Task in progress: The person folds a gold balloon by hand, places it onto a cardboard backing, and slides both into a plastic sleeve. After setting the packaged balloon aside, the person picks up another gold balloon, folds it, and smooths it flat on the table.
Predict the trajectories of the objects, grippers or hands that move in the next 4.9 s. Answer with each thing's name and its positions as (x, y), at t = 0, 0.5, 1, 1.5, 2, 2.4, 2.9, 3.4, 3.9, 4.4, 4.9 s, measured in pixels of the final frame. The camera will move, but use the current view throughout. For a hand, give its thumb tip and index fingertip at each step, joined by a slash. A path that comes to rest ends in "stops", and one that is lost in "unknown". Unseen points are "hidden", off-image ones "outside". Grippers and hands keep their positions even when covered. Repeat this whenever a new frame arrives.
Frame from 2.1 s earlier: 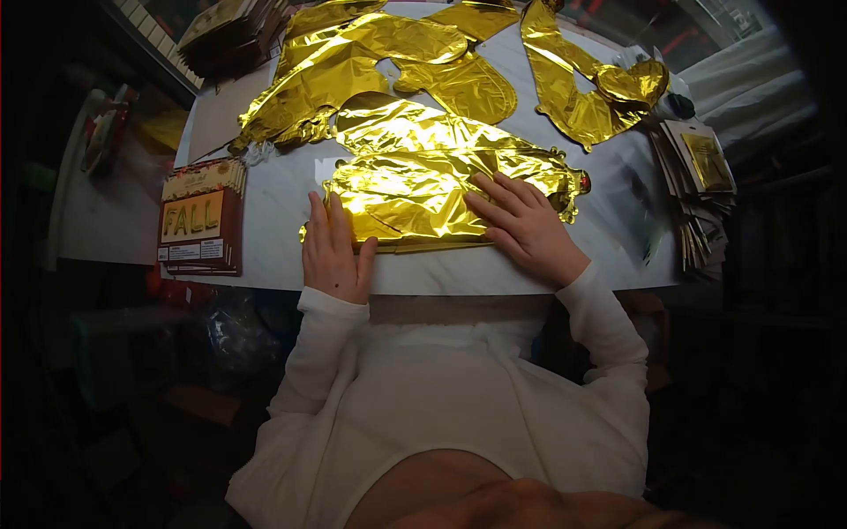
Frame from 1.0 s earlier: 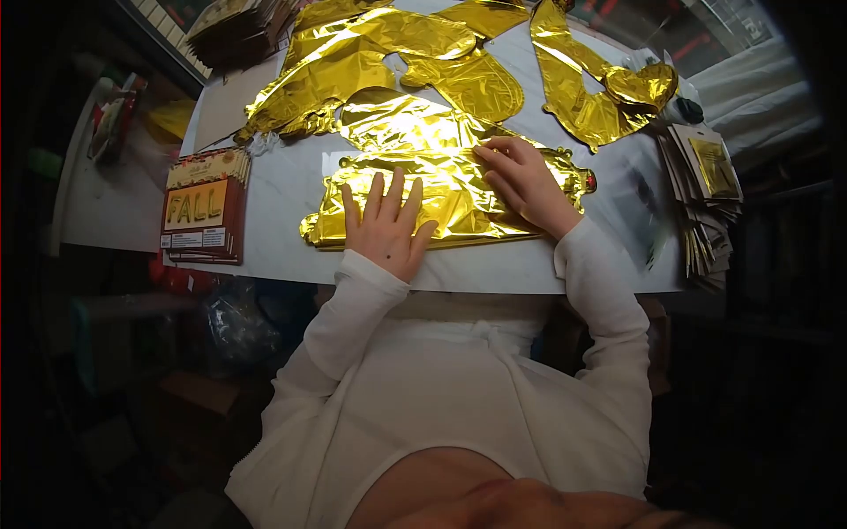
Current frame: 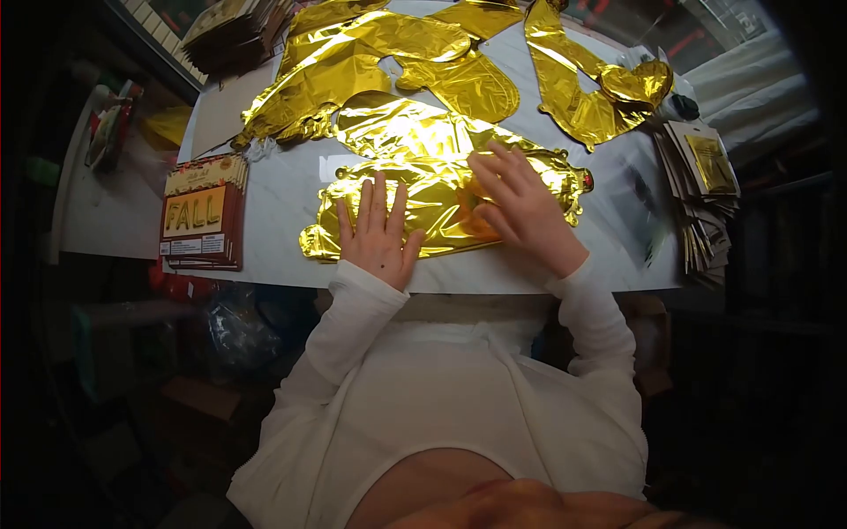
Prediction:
gold foil letter balloon: (435, 183) (439, 182) (439, 186) (440, 187) (440, 187) (445, 185) (439, 182) (436, 182) (434, 181) (429, 187) (434, 207)
left hand: (418, 234)/(401, 186) (420, 233)/(402, 186) (418, 233)/(400, 185) (417, 234)/(400, 186) (416, 236)/(400, 189) (418, 237)/(403, 188) (419, 237)/(400, 189) (418, 235)/(400, 189) (419, 236)/(400, 190) (419, 236)/(398, 190) (421, 238)/(399, 212)
right hand: (481, 207)/(471, 159) (481, 263)/(497, 203) (522, 145)/(517, 141) (523, 164)/(526, 157) (522, 166)/(525, 158) (427, 263)/(421, 203) (516, 223)/(538, 172) (435, 127)/(441, 103) (441, 124)/(444, 102) (454, 147)/(451, 132) (481, 196)/(466, 179)

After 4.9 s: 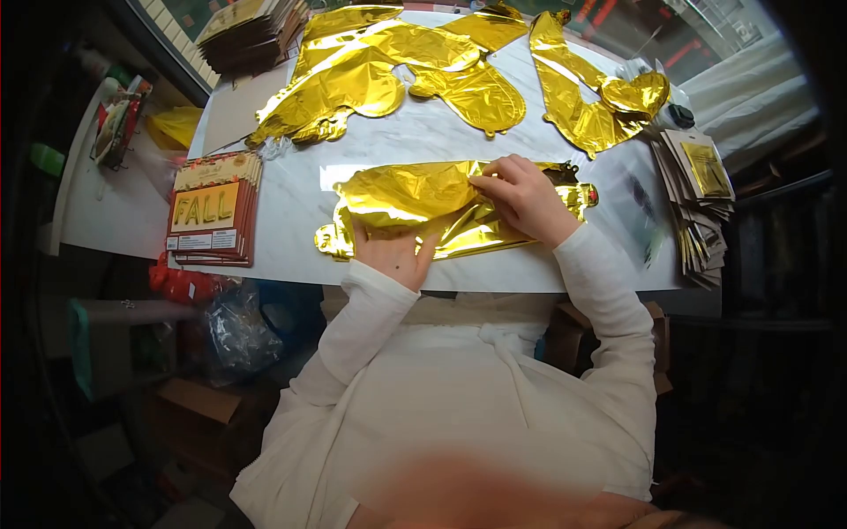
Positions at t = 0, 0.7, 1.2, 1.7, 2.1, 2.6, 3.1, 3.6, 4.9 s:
left hand: (435, 237)/(412, 213) (430, 256)/(430, 231) (443, 216)/(423, 168) stops
right hand: (491, 198)/(478, 181) (481, 224)/(470, 199) (504, 205)/(494, 180) (540, 174)/(539, 165) (555, 166)/(554, 160) (485, 211)/(478, 171) (511, 198)/(511, 162) (550, 165)/(543, 155) (551, 163)/(552, 157)

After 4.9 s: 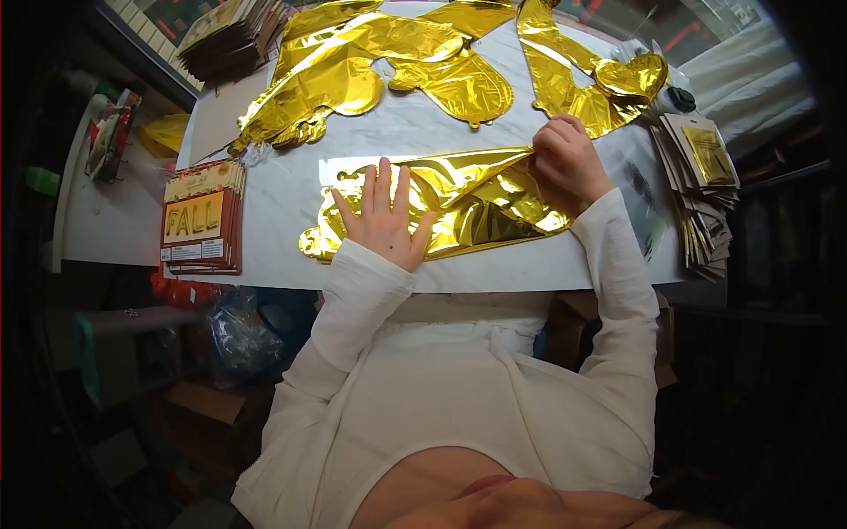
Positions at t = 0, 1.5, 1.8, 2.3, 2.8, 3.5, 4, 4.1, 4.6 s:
right hand: (540, 154)/(541, 148) (551, 218)/(542, 181) (558, 233)/(548, 202) (554, 227)/(549, 201) (534, 225)/(529, 209) (500, 212)/(497, 197) (501, 219)/(476, 206) stops

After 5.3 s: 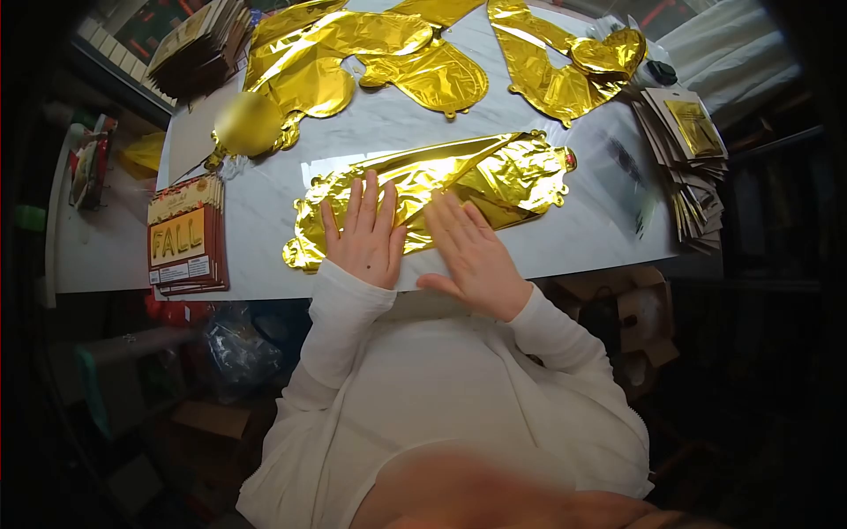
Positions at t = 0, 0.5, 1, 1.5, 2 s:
right hand: (418, 282)/(431, 207) (453, 212)/(452, 150) (435, 227)/(415, 181) stops

